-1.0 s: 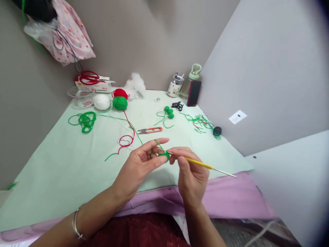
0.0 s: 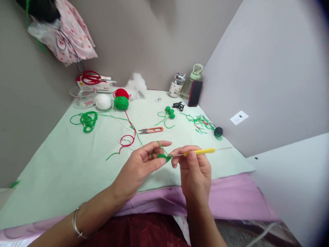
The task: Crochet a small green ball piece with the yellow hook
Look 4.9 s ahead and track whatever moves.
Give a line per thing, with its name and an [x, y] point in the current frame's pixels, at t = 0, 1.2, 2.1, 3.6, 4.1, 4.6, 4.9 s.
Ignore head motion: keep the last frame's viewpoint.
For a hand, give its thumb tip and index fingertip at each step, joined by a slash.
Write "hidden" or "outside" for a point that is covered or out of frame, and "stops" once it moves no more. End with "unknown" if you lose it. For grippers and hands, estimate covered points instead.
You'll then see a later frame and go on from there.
yellow-handled crochet hook: [199, 152] [205, 163] [181, 189] [187, 187] [203, 155] [192, 187] [196, 162]
small green crochet piece with working yarn: [164, 158] [160, 152] [163, 158] [164, 157] [165, 159] stops
left hand: [168, 157]/[170, 143] [165, 149]/[167, 140] [169, 157]/[166, 139] [171, 154]/[164, 133] [169, 154]/[163, 133] [169, 155]/[164, 138] [169, 157]/[166, 136]
right hand: [190, 150]/[180, 153] [183, 156]/[176, 152] [171, 166]/[165, 160] [172, 165]/[168, 159] [191, 153]/[181, 154] [176, 167]/[169, 160] [181, 157]/[174, 156]

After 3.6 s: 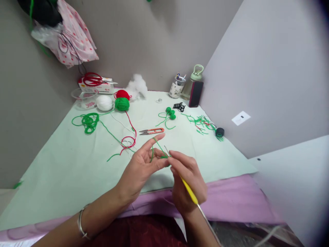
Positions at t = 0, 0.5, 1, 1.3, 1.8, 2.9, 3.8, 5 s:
yellow-handled crochet hook: [189, 190] [204, 157] [194, 190] [197, 165] [204, 161] [180, 193] [202, 161] [205, 163]
left hand: [173, 156]/[165, 134] [170, 156]/[164, 135] [170, 157]/[165, 139] [170, 159]/[167, 138] [171, 155]/[170, 143] [171, 161]/[169, 142] [172, 156]/[172, 145] [168, 156]/[169, 143]
right hand: [174, 167]/[169, 161] [192, 155]/[182, 156] [177, 169]/[170, 162] [182, 159]/[175, 158] [187, 158]/[180, 157] [173, 169]/[165, 163] [184, 157]/[177, 156] [187, 159]/[179, 158]

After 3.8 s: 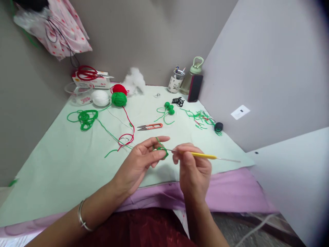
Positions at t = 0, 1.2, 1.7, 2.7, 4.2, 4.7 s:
yellow-handled crochet hook: [200, 155] [204, 157] [201, 163] [201, 174] [197, 149] [180, 186]
left hand: [170, 150]/[170, 139] [166, 150]/[167, 137] [166, 148]/[169, 140] [163, 154]/[166, 142] [167, 155]/[169, 141] [168, 154]/[167, 137]
right hand: [182, 152]/[175, 150] [185, 153]/[177, 152] [179, 154]/[173, 150] [179, 164]/[170, 157] [186, 147]/[177, 148] [171, 162]/[163, 157]

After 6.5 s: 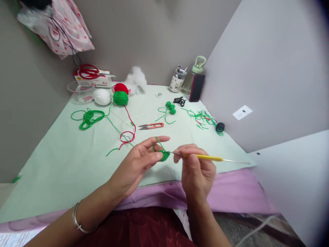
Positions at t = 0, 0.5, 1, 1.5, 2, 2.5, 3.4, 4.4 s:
yellow-handled crochet hook: [205, 157] [206, 164] [199, 149] [182, 186] [198, 160] [197, 157] [174, 187] [194, 156]
small green crochet piece with working yarn: [164, 156] [161, 150] [166, 157] [163, 154] [165, 153] stops
left hand: [166, 150]/[168, 138] [166, 147]/[169, 139] [167, 154]/[169, 141] [169, 157]/[166, 136] [170, 153]/[170, 135] stops
right hand: [187, 154]/[178, 152] [183, 155]/[177, 151] [189, 147]/[180, 149] [170, 163]/[163, 157] [178, 153]/[171, 150] [182, 151]/[175, 150] [170, 164]/[161, 158] [181, 150]/[173, 149]

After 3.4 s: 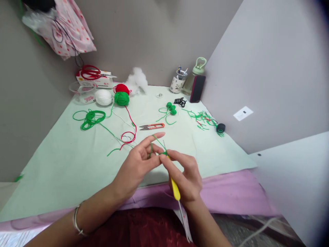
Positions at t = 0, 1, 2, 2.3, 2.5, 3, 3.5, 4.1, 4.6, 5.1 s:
yellow-handled crochet hook: [175, 187] [195, 157] [203, 167] [195, 160] [176, 183] [196, 150] [200, 171] [198, 158] [191, 152] [201, 158]
left hand: [168, 154]/[166, 136] [170, 153]/[172, 140] [163, 148]/[166, 138] [169, 155]/[169, 137] [167, 150]/[167, 138] [166, 157]/[169, 141] [165, 157]/[165, 139] [170, 153]/[169, 138] [168, 152]/[170, 139] [164, 154]/[166, 140]
right hand: [170, 164]/[162, 158] [182, 151]/[174, 149] [181, 158]/[173, 154] [174, 156]/[167, 151] [168, 161]/[163, 154] [184, 148]/[177, 150] [175, 162]/[167, 157] [176, 153]/[170, 150] [184, 148]/[176, 148] [186, 154]/[176, 151]

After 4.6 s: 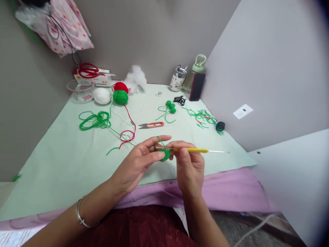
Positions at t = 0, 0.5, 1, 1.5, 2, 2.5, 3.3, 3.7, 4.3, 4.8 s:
yellow-handled crochet hook: [191, 150] [201, 156] [203, 153] [205, 159] [197, 146] [184, 181] [197, 150] [199, 148] [173, 185] [196, 159]
small green crochet piece with working yarn: [165, 154] [159, 152] [160, 151] [158, 148] [161, 155] [163, 154] [162, 152] [165, 155] [162, 152] [166, 156]
right hand: [184, 146]/[175, 146] [186, 152]/[176, 149] [186, 151]/[178, 149] [183, 152]/[175, 148] [189, 145]/[178, 148] [174, 160]/[166, 154] [184, 148]/[177, 147] [185, 146]/[180, 147] [167, 161]/[160, 156] [173, 153]/[167, 150]

